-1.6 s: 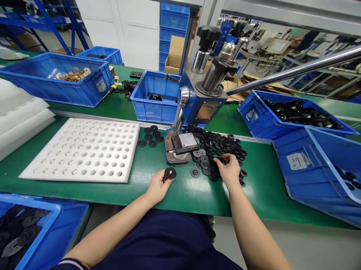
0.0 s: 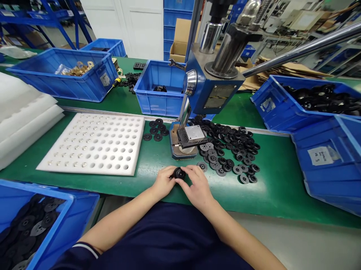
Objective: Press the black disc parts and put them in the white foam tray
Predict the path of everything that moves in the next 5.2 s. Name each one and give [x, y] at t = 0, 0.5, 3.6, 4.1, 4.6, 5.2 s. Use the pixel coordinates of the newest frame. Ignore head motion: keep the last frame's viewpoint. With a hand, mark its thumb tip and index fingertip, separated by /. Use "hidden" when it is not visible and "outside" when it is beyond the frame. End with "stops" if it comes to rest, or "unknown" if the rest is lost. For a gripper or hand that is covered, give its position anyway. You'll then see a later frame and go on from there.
flat black disc: [177, 173] [177, 175] [187, 127] [192, 128] [189, 129] [188, 127]
black hub disc: [180, 173] [179, 175] [188, 125] [193, 126] [190, 127] [189, 126]
steel press lever with red knob: [305, 49] [305, 49] hidden hidden [243, 142] [239, 140]
left hand: [178, 176]/[182, 173] [177, 177]/[183, 173] [199, 129]/[196, 127] [200, 128]/[198, 126] [198, 130]/[194, 129] [198, 131]/[191, 130]

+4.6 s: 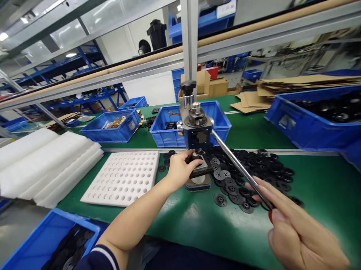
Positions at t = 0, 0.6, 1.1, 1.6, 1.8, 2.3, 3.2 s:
flat black disc: [195, 158] [193, 157] [195, 156] [160, 196] [161, 189] [196, 199] [240, 224]
black hub disc: [195, 157] [194, 156] [195, 154] [162, 196] [162, 189] [197, 200] [244, 226]
steel press lever with red knob: [243, 170] [240, 167] [243, 141] [248, 101] stops
left hand: [203, 159]/[200, 158] [203, 160]/[197, 159] [202, 159]/[196, 156] [152, 195]/[164, 192] [152, 187]/[164, 184] [193, 192]/[195, 199] [240, 218]/[236, 218]
right hand: [277, 211]/[272, 187] [253, 190]/[245, 175] unknown

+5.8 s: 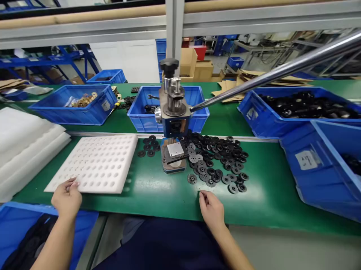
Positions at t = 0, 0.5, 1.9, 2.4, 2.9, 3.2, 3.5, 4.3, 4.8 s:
short metal shaft with white tip: hidden [93, 173] [177, 187] [176, 185] [176, 184] [175, 183] [173, 182] [174, 186] [176, 190]
flat black disc: hidden [201, 170] [179, 186] [177, 184] [177, 183] [177, 183] [174, 182] [175, 185] [176, 189]
black hub disc: hidden hidden hidden hidden [194, 169] [192, 187] [192, 185] [191, 183] [178, 189]
left hand: [78, 183]/[77, 183] [97, 165]/[95, 171] [178, 190]/[180, 186] [178, 188]/[178, 186] [177, 187]/[177, 186] [176, 187]/[176, 186] [176, 187]/[175, 183] [178, 188]/[177, 187] [178, 191]/[180, 189]
right hand: [202, 194]/[199, 193] [198, 168]/[201, 166] [179, 196]/[178, 179] [193, 176]/[193, 167] [192, 169]/[192, 169] [190, 187]/[193, 188] [187, 186]/[191, 181] [186, 186]/[189, 179] [175, 194]/[177, 184]

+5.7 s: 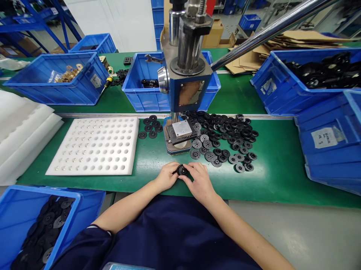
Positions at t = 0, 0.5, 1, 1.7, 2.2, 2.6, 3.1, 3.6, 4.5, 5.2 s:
short metal shaft with white tip: [180, 170] [181, 168] [161, 123] [156, 141] [163, 163] [160, 162] [161, 163] [173, 165] [183, 169] [182, 168]
flat black disc: [180, 170] [182, 168] [174, 130] [179, 134] [179, 134] hidden hidden hidden hidden hidden
black hub disc: [182, 170] [183, 167] [176, 129] [179, 132] [179, 132] hidden hidden hidden hidden hidden
flat black disc: hidden hidden hidden hidden hidden hidden hidden [200, 157] [186, 166] [186, 164]
left hand: [180, 171]/[185, 171] [184, 172]/[182, 171] [177, 130]/[168, 124] [159, 140]/[155, 137] [163, 165]/[162, 159] [162, 165]/[161, 160] [163, 165]/[163, 159] [176, 168]/[177, 162] [183, 172]/[186, 166] [183, 171]/[185, 166]
right hand: [180, 174]/[181, 165] [188, 169]/[188, 158] [199, 167]/[197, 166] [199, 166]/[197, 166] [184, 146]/[185, 132] [203, 150]/[200, 143] [196, 138]/[196, 131] [201, 155]/[200, 150] [190, 172]/[185, 162] [184, 179]/[185, 162]

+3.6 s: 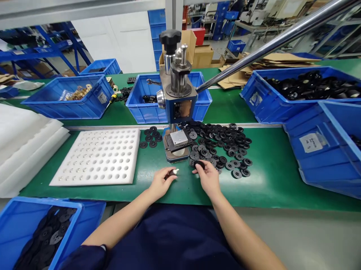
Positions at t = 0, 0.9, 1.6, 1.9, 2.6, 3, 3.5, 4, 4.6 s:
short metal shaft with white tip: [173, 173] [182, 176] [181, 176] [181, 176] [175, 166] [169, 163] [175, 169] [181, 177] [183, 182]
flat black disc: [198, 164] [185, 173] [185, 172] [184, 172] [175, 166] [169, 163] [175, 169] [181, 177] [182, 182]
black hub disc: hidden hidden hidden hidden hidden [206, 154] [189, 181] [196, 175] [184, 181]
left hand: [175, 175]/[176, 170] [183, 179]/[185, 174] [183, 178]/[185, 174] [183, 178]/[184, 174] [176, 171]/[178, 169] [174, 167]/[171, 165] [178, 173]/[178, 173] [185, 180]/[185, 180] [185, 183]/[188, 179]
right hand: [199, 163]/[198, 158] [189, 179]/[184, 169] [184, 187]/[184, 169] [182, 190]/[184, 169] [196, 167]/[198, 155] [202, 155]/[205, 150] [185, 183]/[189, 175] [191, 177]/[194, 172] [182, 185]/[186, 178]

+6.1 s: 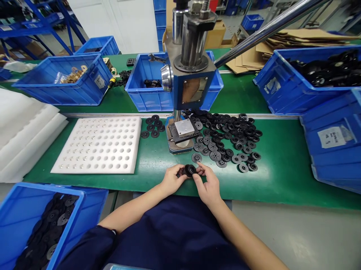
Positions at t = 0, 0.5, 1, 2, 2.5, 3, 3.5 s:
short metal shaft with white tip: [186, 171] [184, 169] [185, 172] [184, 174] [185, 172] [184, 170] [168, 120]
flat black disc: [189, 170] [184, 169] [185, 172] [185, 174] [185, 172] [188, 169] [181, 126]
black hub disc: [191, 170] [185, 169] [185, 172] [186, 174] [186, 172] [189, 168] [183, 126]
left hand: [189, 174]/[187, 170] [185, 171]/[186, 168] [186, 173]/[188, 168] [184, 175]/[187, 173] [184, 175]/[185, 173] [189, 176]/[183, 170] [185, 125]/[175, 119]
right hand: [195, 173]/[195, 165] [201, 178]/[196, 174] [191, 177]/[192, 167] [184, 178]/[184, 168] [184, 177]/[184, 166] [203, 168]/[201, 163] [198, 168]/[198, 164]

